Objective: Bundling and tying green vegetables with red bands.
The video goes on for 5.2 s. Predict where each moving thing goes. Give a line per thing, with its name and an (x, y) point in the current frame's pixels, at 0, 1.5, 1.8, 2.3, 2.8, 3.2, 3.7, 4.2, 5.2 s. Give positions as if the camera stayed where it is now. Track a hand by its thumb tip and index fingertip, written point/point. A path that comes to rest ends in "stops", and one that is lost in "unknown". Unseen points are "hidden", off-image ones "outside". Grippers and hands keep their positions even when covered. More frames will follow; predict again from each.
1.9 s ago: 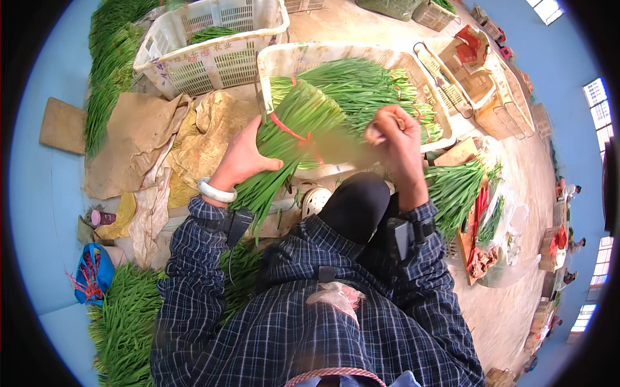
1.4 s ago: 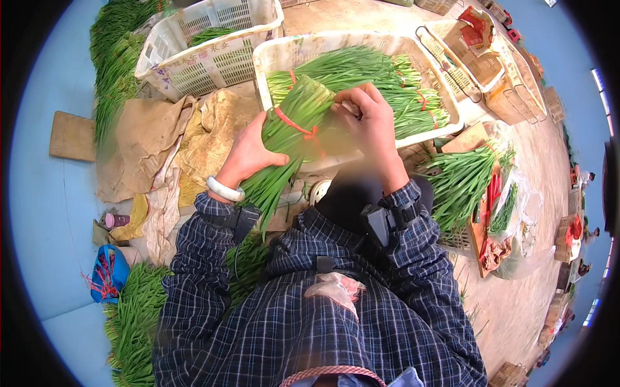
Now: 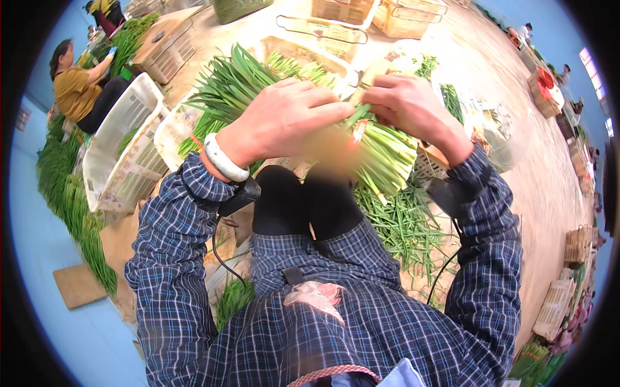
bundle of green chives tied with a red band: (325, 126) (403, 159) (403, 153) (403, 146) (400, 137) (400, 136) (398, 134) (409, 128) (419, 138)
left hand: (316, 138)/(346, 105) (397, 131)/(401, 129) (399, 129)/(402, 124) (390, 114)/(397, 113) (390, 116)/(397, 113) (397, 118)/(399, 108) (397, 119)/(394, 104) (420, 126)/(392, 90) (429, 141)/(421, 118)
right hand: (372, 105)/(370, 100) (440, 176)/(442, 181) (450, 197)/(453, 201) (467, 206)/(466, 200) (429, 179)/(435, 179) (441, 180)/(445, 174) (443, 168)/(441, 171) (424, 173)/(452, 146) (423, 162)/(434, 137)

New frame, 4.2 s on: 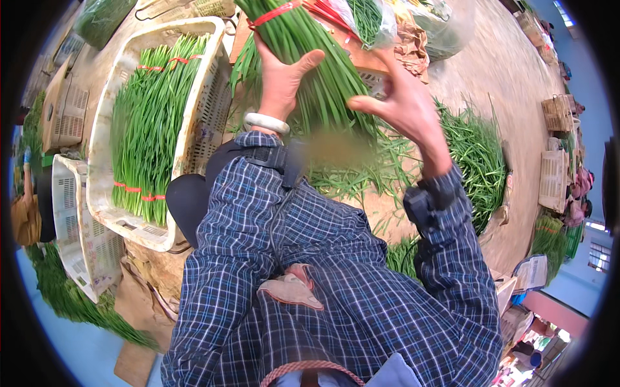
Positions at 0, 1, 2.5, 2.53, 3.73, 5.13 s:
bundle of green chives tied with a red band: (310, 56) (330, 61) (331, 54) (331, 54) (325, 60) (325, 57)
left hand: (321, 50)/(272, 20) (343, 63)/(326, 35) (337, 60)/(302, 28) (336, 60)/(302, 28) (329, 55)/(290, 31) (326, 55)/(285, 28)
right hand: (349, 105)/(378, 56) (346, 89)/(352, 51) (363, 78)/(365, 72) (364, 77)/(366, 71) (414, 102)/(410, 108) (401, 94)/(404, 86)

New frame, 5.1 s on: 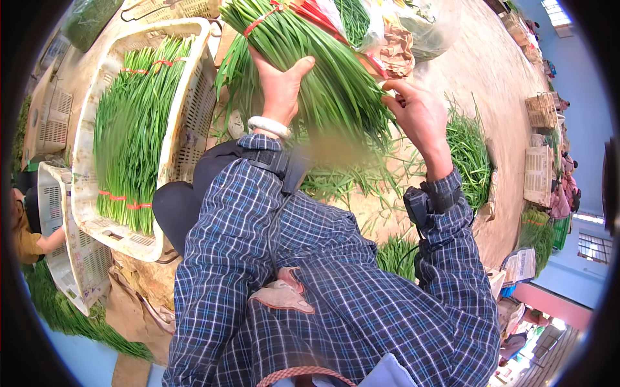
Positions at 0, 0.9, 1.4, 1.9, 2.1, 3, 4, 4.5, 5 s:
bundle of green chives tied with a red band: (310, 58) (311, 57) (308, 58) (306, 64) (307, 63) (303, 62) (301, 63) stops
left hand: (311, 56)/(270, 29) (312, 54)/(268, 30) (311, 56)/(268, 30) (303, 54)/(262, 32) (300, 54)/(262, 32) (304, 56)/(260, 31) (301, 54)/(255, 34) (300, 56)/(247, 36) (290, 55)/(252, 38)
right hand: (387, 95)/(390, 86) (379, 87)/(378, 82) (366, 90)/(369, 86) (403, 112)/(397, 97) (408, 114)/(408, 108) (364, 83)/(367, 81) (392, 81)/(388, 77) (373, 92)/(370, 94) (395, 133)/(393, 127)

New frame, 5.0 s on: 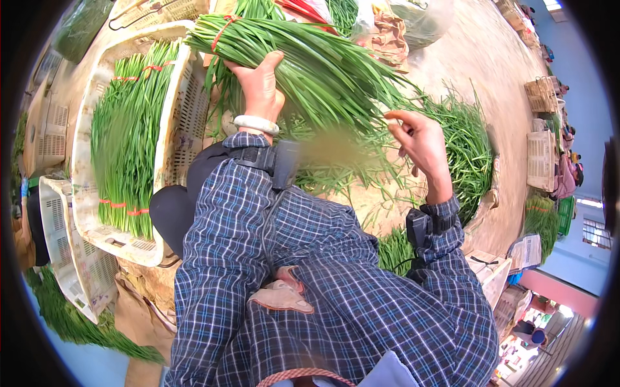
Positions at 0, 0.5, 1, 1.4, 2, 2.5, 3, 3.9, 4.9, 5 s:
bundle of green chives tied with a red band: (289, 60) (290, 60) (285, 60) (283, 57) (287, 61) (357, 56) (341, 69) (314, 60) (316, 58) (308, 61)
left hand: (279, 50)/(239, 36) (281, 49)/(239, 33) (282, 48)/(233, 37) (284, 48)/(236, 36) (287, 50)/(226, 38) (360, 109)/(323, 30) (344, 75)/(339, 50) (319, 61)/(312, 43) (323, 61)/(313, 45) (315, 59)/(303, 42)
right hand: (391, 124)/(389, 117) (360, 106)/(363, 107) (379, 86)/(372, 88) (341, 92)/(339, 94) (391, 145)/(386, 130) (343, 65)/(354, 38) (355, 40)/(351, 34) (357, 82)/(362, 80) (390, 54)/(386, 57) (371, 71)/(368, 66)

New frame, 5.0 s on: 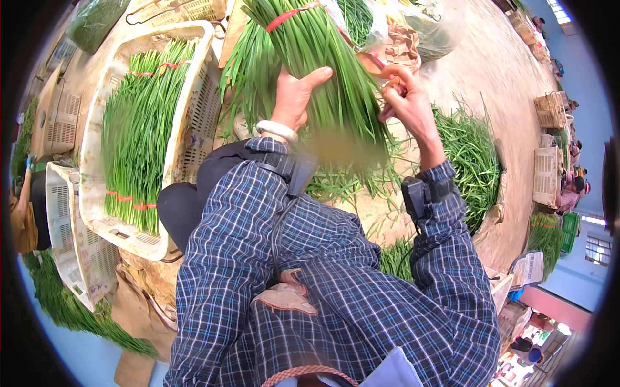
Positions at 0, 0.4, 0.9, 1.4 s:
right hand: (383, 82)/(379, 77) (367, 90)/(375, 85) (358, 93)/(364, 89) (362, 91)/(365, 87)

